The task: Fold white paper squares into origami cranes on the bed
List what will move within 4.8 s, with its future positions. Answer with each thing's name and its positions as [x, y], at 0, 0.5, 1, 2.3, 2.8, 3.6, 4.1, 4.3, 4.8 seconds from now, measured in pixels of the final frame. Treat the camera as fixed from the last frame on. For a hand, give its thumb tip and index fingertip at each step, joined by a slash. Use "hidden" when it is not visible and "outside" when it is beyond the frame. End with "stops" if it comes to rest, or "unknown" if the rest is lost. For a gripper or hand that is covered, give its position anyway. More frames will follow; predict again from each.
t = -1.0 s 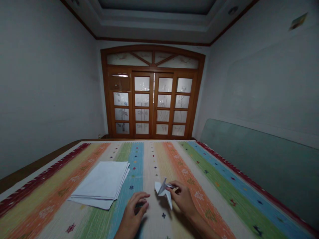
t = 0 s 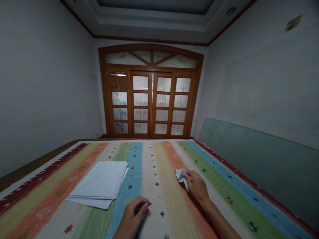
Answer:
white origami crane: [182, 177] [184, 176] [185, 175] [190, 171] stops
left hand: [150, 203]/[151, 208] [150, 202]/[151, 209] [150, 202]/[151, 209] [149, 202]/[151, 209] [149, 203]/[151, 209] [139, 191]/[141, 193] [122, 188]/[124, 180] [123, 188]/[122, 177] [133, 200]/[138, 189]
right hand: [187, 176]/[183, 174] [188, 176]/[186, 173] [189, 174]/[186, 172] [195, 173]/[194, 172] [194, 173]/[195, 172] [189, 174]/[185, 170] [161, 206]/[158, 186] [158, 213]/[157, 188] [158, 214]/[157, 190]

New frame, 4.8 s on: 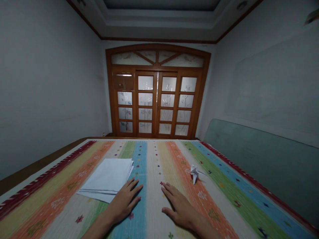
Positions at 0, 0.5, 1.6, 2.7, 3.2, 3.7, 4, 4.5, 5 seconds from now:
white paper square: [108, 175] [108, 172] [113, 172] [155, 197] stops
left hand: [138, 197]/[143, 186] [123, 184]/[127, 178] [122, 185]/[125, 181] [153, 229]/[156, 229] [151, 211]/[156, 192] [153, 212]/[154, 187] [150, 204]/[149, 184] [147, 202]/[146, 181] [137, 195]/[146, 189]
right hand: [163, 212]/[161, 188] [163, 211]/[161, 189] [163, 211]/[162, 189] [165, 203]/[162, 204] [160, 210]/[155, 194] [157, 205]/[157, 186] [158, 202]/[158, 184] [163, 196]/[164, 181] [174, 193]/[166, 185]

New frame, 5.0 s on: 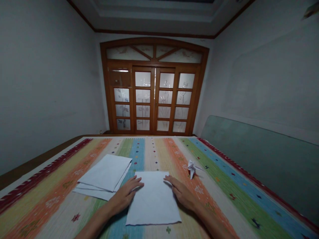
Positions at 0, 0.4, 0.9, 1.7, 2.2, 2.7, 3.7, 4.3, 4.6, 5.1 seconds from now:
white paper square: [153, 194] [153, 194] [153, 195] [154, 187] [152, 181] [153, 187] stops
left hand: [135, 192]/[143, 186] [128, 198]/[142, 190] [128, 198]/[141, 188] [138, 193]/[142, 191] [137, 188]/[140, 184] [134, 192]/[137, 181] [133, 205]/[148, 188] [146, 195]/[149, 182] [147, 205]/[146, 182] [141, 207]/[145, 190]
right hand: [171, 188]/[164, 181] [178, 196]/[165, 188] [178, 195]/[165, 188] [175, 194]/[164, 184] [168, 187]/[166, 190] [171, 189]/[167, 178] [172, 198]/[162, 185] [160, 197]/[160, 180] [162, 205]/[162, 182] [165, 193]/[162, 189]

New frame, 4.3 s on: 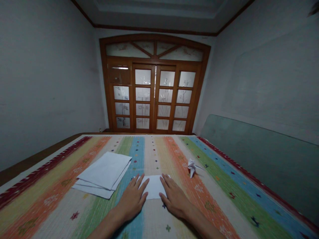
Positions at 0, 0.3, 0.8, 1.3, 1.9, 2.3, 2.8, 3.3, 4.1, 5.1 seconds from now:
white paper square: [153, 187] [152, 187] [152, 187] [153, 185] [151, 185] [151, 193] [155, 197] [153, 198] [153, 197] [149, 198]
left hand: [145, 193]/[149, 180] [147, 203]/[146, 180] [140, 205]/[145, 188] [139, 191]/[145, 189] [134, 176]/[134, 187] [136, 177]/[134, 187] [148, 212]/[151, 192] [149, 215]/[155, 193] [149, 215]/[156, 195] [140, 198]/[137, 185]
right hand: [160, 195]/[160, 178] [162, 203]/[161, 180] [165, 191]/[162, 187] [167, 199]/[163, 187] [168, 182]/[165, 188] [167, 181]/[168, 185] [169, 188]/[165, 180] [163, 211]/[155, 196] [163, 216]/[155, 199] [159, 203]/[150, 197]

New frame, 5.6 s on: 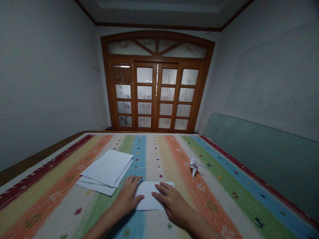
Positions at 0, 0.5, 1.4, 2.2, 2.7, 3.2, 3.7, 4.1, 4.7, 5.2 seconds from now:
white paper square: [149, 196] [149, 195] [149, 195] [149, 196] [152, 195] [157, 205] [159, 206] [157, 203] [152, 198] [155, 200]
left hand: [140, 196]/[143, 180] [139, 196]/[146, 184] [140, 188]/[141, 180] [140, 188]/[140, 180] [146, 194]/[148, 185] [147, 198]/[153, 190] [147, 190]/[151, 188] [140, 187]/[144, 185] [134, 188]/[142, 183] [146, 204]/[154, 189]
right hand: [162, 203]/[151, 194] [162, 203]/[151, 194] [162, 203]/[151, 194] [162, 202]/[152, 193] [163, 200]/[156, 185] [163, 195]/[158, 181] [162, 189]/[161, 196] [166, 187]/[163, 183] [161, 201]/[164, 189] [165, 198]/[162, 188]

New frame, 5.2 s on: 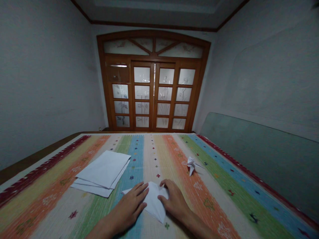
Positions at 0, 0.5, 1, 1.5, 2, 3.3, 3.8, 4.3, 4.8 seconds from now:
left hand: [144, 204]/[152, 189] [145, 207]/[151, 187] [141, 213]/[149, 187] [142, 204]/[150, 191] [140, 205]/[153, 190] [148, 207]/[155, 188] [145, 213]/[150, 189] [144, 205]/[150, 198] [143, 210]/[149, 199]
right hand: [162, 198]/[160, 188] [156, 203]/[153, 183] [153, 217]/[146, 204] [152, 215]/[147, 215] [155, 217]/[151, 220] [152, 226]/[150, 210] [157, 226]/[150, 205] [160, 215]/[150, 204] [157, 218]/[149, 205]

